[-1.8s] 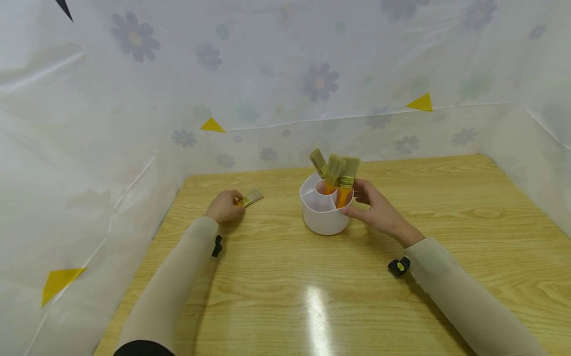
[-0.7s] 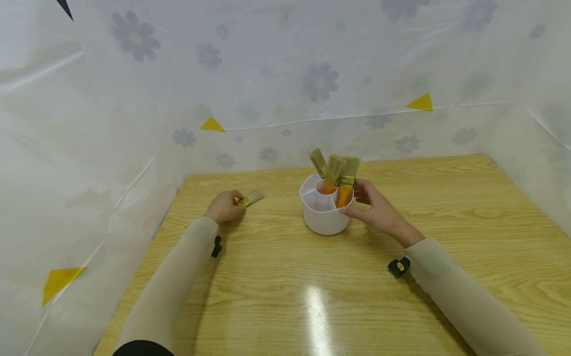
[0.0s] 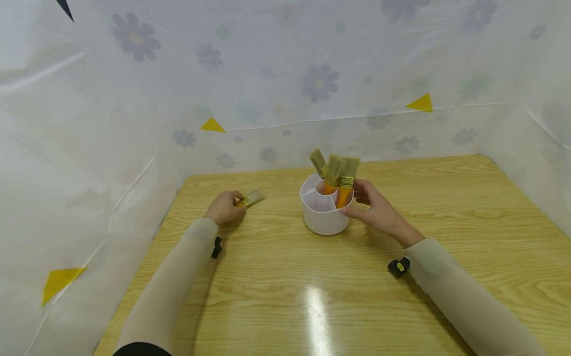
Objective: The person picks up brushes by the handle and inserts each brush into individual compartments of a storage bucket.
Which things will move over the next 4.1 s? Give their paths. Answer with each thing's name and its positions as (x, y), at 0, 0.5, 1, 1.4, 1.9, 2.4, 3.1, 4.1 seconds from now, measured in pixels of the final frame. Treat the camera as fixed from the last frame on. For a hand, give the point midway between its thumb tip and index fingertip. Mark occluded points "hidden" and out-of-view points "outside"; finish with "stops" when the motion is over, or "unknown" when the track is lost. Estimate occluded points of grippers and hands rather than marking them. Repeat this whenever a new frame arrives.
paintbrush with orange handle: (246, 202) (247, 202) (251, 201) (256, 202) (263, 201) (270, 201) (275, 201) (277, 193)
left hand: (248, 203) (248, 203) (253, 203) (259, 202) (266, 202) (272, 203) (278, 204) (280, 196)

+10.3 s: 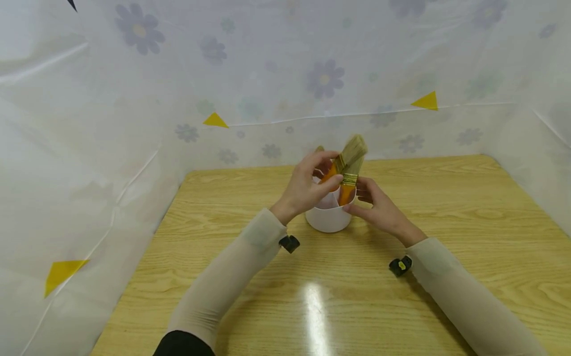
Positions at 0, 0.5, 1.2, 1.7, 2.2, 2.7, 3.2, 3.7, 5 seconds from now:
paintbrush with orange handle: (338, 164) (337, 169) (336, 173) (337, 176) (337, 178) (336, 179) (336, 182) (335, 185) (334, 193)
left hand: (343, 166) (341, 171) (341, 174) (342, 177) (342, 179) (341, 179) (341, 183) (342, 186) (341, 193)

